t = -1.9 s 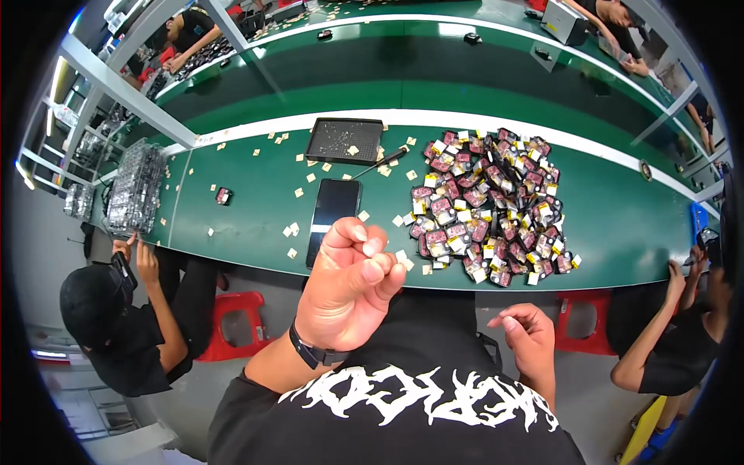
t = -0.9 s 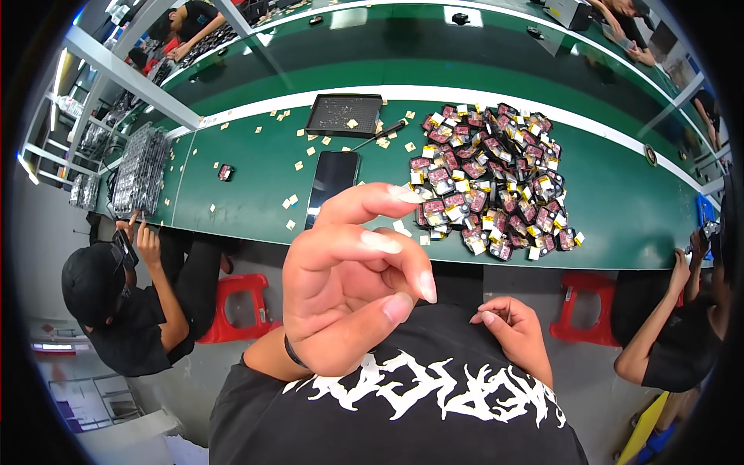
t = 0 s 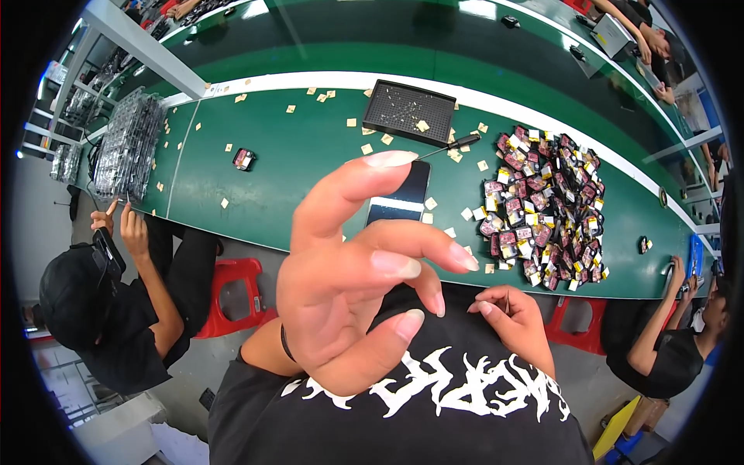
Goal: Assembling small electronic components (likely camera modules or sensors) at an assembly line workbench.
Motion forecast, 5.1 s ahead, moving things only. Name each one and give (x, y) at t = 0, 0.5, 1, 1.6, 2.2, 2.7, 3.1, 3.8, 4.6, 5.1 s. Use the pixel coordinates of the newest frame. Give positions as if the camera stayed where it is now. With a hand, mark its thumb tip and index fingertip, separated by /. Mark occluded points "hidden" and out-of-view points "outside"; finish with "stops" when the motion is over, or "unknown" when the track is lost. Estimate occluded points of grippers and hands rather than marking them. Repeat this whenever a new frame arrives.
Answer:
metal tweezers: hidden (501, 298) (523, 337) (517, 356) (512, 375) (516, 371) (530, 353) (517, 316) hidden hidden
left hand: (412, 311)/(410, 255) (393, 300)/(322, 286) (398, 301)/(358, 256) (422, 329)/(441, 194) (427, 344)/(458, 231) (428, 341)/(459, 247) (440, 329)/(454, 229) (435, 330)/(418, 392) (349, 288)/(342, 276) (269, 211)/(252, 193)
right hand: (481, 307)/(478, 300) (470, 297)/(469, 286) (465, 322)/(467, 295) (466, 307)/(456, 298) (469, 329)/(459, 324) (474, 321)/(465, 324) (477, 317)/(473, 308) (454, 329)/(461, 306) (455, 338)/(454, 331) (503, 342)/(508, 334)

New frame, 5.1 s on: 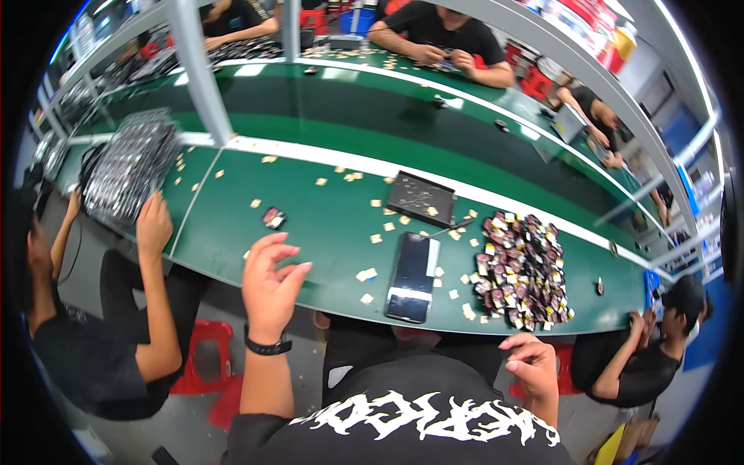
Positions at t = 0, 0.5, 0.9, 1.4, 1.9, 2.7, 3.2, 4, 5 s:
black module with red circuit board and battery: hidden hidden hidden (523, 288) (539, 281) (451, 302) (444, 314) (431, 294) (439, 289)
left hand: (304, 268)/(293, 249) (299, 242)/(288, 227) (268, 224)/(249, 199) (394, 251)/(397, 222) (467, 297)/(478, 270) (451, 298)/(453, 293) (441, 319)/(446, 307) (423, 302)/(435, 275) (427, 295)/(438, 273)
right hand: (506, 369)/(509, 362) (502, 359)/(503, 357) (526, 338)/(526, 336) (521, 291)/(523, 290) (533, 282)/(539, 275) (465, 305)/(462, 302) (454, 313)/(450, 308) (458, 308)/(463, 303) (450, 307)/(464, 308)

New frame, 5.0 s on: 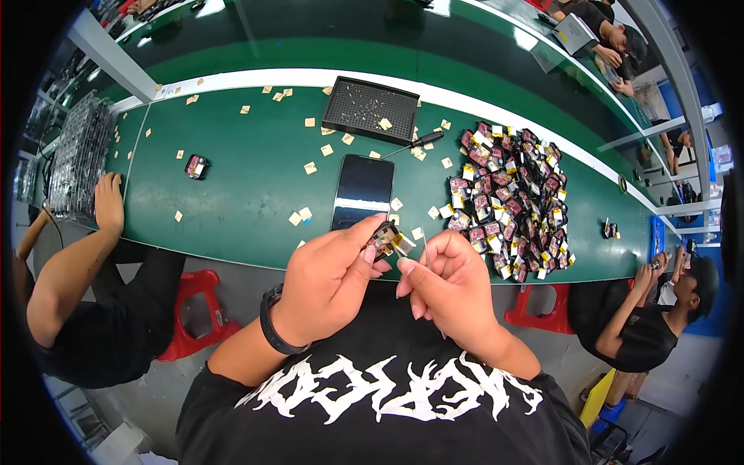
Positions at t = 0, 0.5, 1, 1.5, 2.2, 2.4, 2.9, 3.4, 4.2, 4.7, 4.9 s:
metal tweezers: (425, 248) (429, 260) (442, 255) (456, 250) (456, 259) (455, 258) (452, 256) (450, 273) (445, 306) (414, 304) (413, 309)
black module with red circuit board and battery: (386, 238) (379, 244) (383, 250) (395, 256) (408, 249) (407, 247) (407, 262) (399, 269) (401, 280) stops
left hand: (366, 249)/(382, 217) (365, 252)/(380, 223) (376, 262)/(385, 227) (393, 270)/(404, 241) (397, 261)/(413, 231) (397, 263)/(412, 228) (392, 272)/(418, 239) (391, 279)/(414, 249) (371, 294)/(412, 247) (371, 295)/(415, 254) (371, 296)/(416, 258)
right hand: (404, 262)/(424, 262) (405, 267)/(422, 260) (405, 272)/(409, 245) (415, 266)/(420, 259) (419, 260)/(422, 252) (415, 258)/(416, 250) (415, 258)/(422, 252) (442, 265)/(434, 252) (467, 307)/(460, 293) (447, 313)/(438, 292) (446, 317)/(436, 295)

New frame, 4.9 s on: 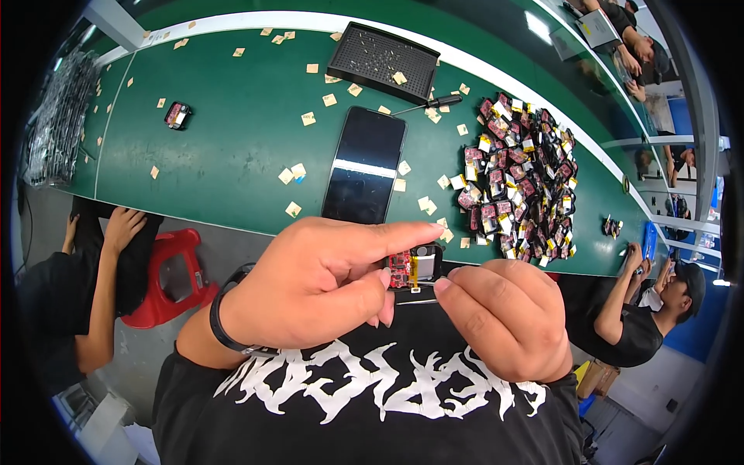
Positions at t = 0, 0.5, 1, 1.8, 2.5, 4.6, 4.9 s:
metal tweezers: (423, 293) (422, 295) (419, 305) (412, 307) (401, 321) hidden hidden
black module with red circuit board and battery: (413, 266) (411, 269) (410, 279) (404, 280) (397, 301) (201, 166) (183, 148)
left hand: (377, 275)/(433, 234) (374, 284)/(431, 234) (369, 283)/(427, 251) (360, 285)/(423, 255) (357, 305)/(419, 273) (199, 170)/(200, 152) (182, 149)/(183, 145)
right hand: (458, 305)/(454, 280) (457, 306)/(454, 284) (453, 315)/(453, 296) (446, 314)/(446, 298) (443, 329)/(430, 314) (578, 248)/(584, 247) (578, 245)/(580, 245)

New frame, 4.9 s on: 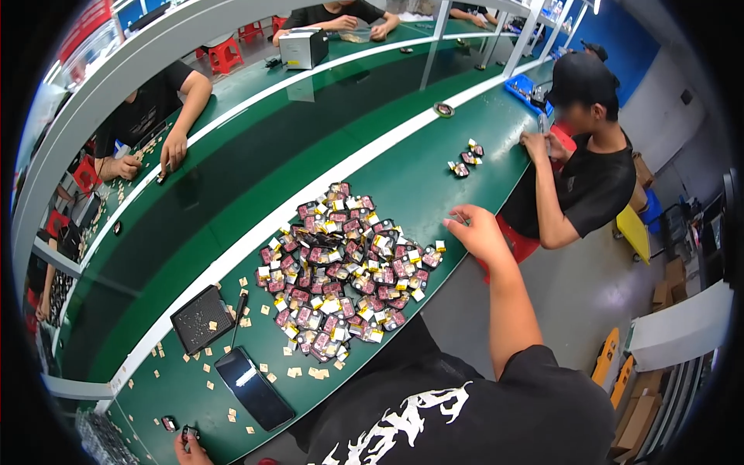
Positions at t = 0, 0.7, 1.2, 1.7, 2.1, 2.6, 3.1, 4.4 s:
black module with red circuit board and battery: (431, 257) (441, 255) (390, 357) (329, 386) (321, 386) (319, 390) (323, 391) (323, 383)
left hand: (190, 435)/(188, 432) (194, 410)/(180, 401) (400, 366)/(384, 331) (338, 391)/(318, 362) (322, 395)/(312, 371) (322, 397)/(316, 374) (332, 396)/(323, 369) (325, 389)/(324, 369)
right hand: (448, 224)/(454, 215) (442, 259)/(444, 251) (410, 353)/(400, 343) (360, 374)/(347, 367) (350, 386)/(352, 378) (348, 388)/(354, 380) (357, 387)/(358, 377) (338, 382)/(334, 375)

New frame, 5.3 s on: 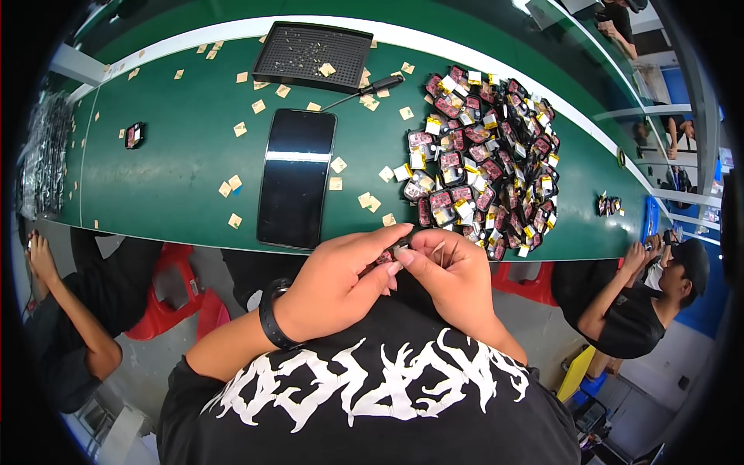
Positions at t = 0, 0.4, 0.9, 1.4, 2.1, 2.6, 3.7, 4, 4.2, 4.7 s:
metal tweezers: (441, 252) (435, 262) (423, 255) (430, 305) (390, 313) (387, 312) (396, 298) (385, 307) (374, 306) (358, 309)
black module with red circuit board and battery: (391, 255) (393, 256) (388, 261) (373, 273) (369, 281) (373, 289) (362, 276) (357, 271) (356, 281) (350, 293)
left hand: (388, 266)/(408, 228) (385, 271)/(407, 235) (374, 272)/(399, 238) (348, 294)/(391, 240) (338, 303)/(387, 247) (348, 307)/(391, 257) (354, 293)/(388, 255) (344, 283)/(371, 245) (325, 295)/(370, 245) (309, 303)/(367, 255)
right hand: (402, 256)/(404, 250) (399, 259)/(402, 253) (394, 261)/(391, 257) (419, 308)/(438, 290) (424, 324)/(415, 301) (422, 327)/(411, 304) (430, 322)/(418, 298) (418, 321)/(408, 296) (407, 320)/(398, 295) (397, 329)/(379, 300)

